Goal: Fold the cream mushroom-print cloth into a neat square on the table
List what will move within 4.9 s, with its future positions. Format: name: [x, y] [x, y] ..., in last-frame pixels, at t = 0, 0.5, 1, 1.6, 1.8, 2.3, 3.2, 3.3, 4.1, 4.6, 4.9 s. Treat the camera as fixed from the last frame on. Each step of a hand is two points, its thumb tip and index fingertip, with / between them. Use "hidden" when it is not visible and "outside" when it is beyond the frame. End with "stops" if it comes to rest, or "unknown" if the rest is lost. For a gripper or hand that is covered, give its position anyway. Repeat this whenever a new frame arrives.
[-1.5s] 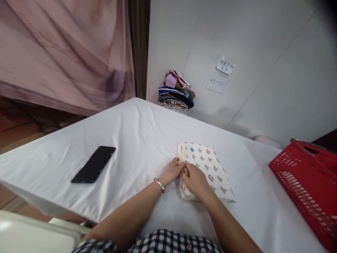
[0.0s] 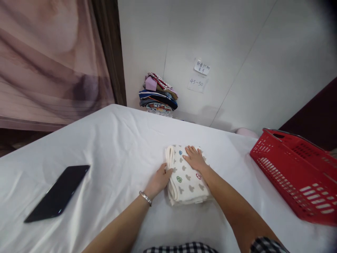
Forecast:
left hand: [172, 169]/[169, 165] [171, 169]/[169, 165] [171, 169]/[169, 165] [173, 170]/[170, 163] [174, 170]/[171, 161] [173, 167]/[165, 161] [170, 166]/[174, 172] [170, 167]/[176, 173] [168, 184]/[166, 190] [169, 152]/[165, 159] [162, 154]/[159, 157]
right hand: [183, 156]/[185, 148] [200, 159]/[203, 152] [204, 169]/[203, 167] [203, 165]/[202, 162] [201, 164]/[200, 160] [191, 163]/[190, 155] [171, 172]/[172, 159] [171, 173]/[172, 160] [179, 171]/[176, 166] [206, 167]/[207, 162] [204, 168]/[204, 163]

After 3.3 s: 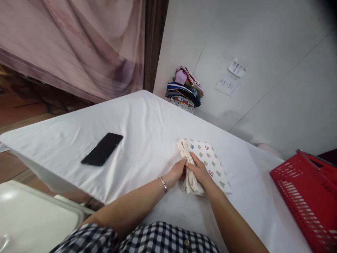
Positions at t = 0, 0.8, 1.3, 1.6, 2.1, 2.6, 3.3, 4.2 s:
cream mushroom-print cloth: [204, 167] [205, 168] [203, 168] [201, 168] [201, 167] [202, 167] [205, 125] [188, 152]
left hand: [188, 156]/[191, 163] [184, 170]/[181, 175] [187, 143]/[183, 148] [181, 143]/[178, 145] [187, 142]/[179, 142] [190, 143]/[185, 140] [180, 134]/[188, 129] [173, 168]/[173, 167]
right hand: [187, 162]/[190, 151] [196, 163]/[193, 158] [220, 168]/[221, 164] [218, 168]/[218, 164] [216, 159]/[216, 158] [208, 143]/[207, 140] [218, 147]/[222, 138] [205, 174]/[199, 168]

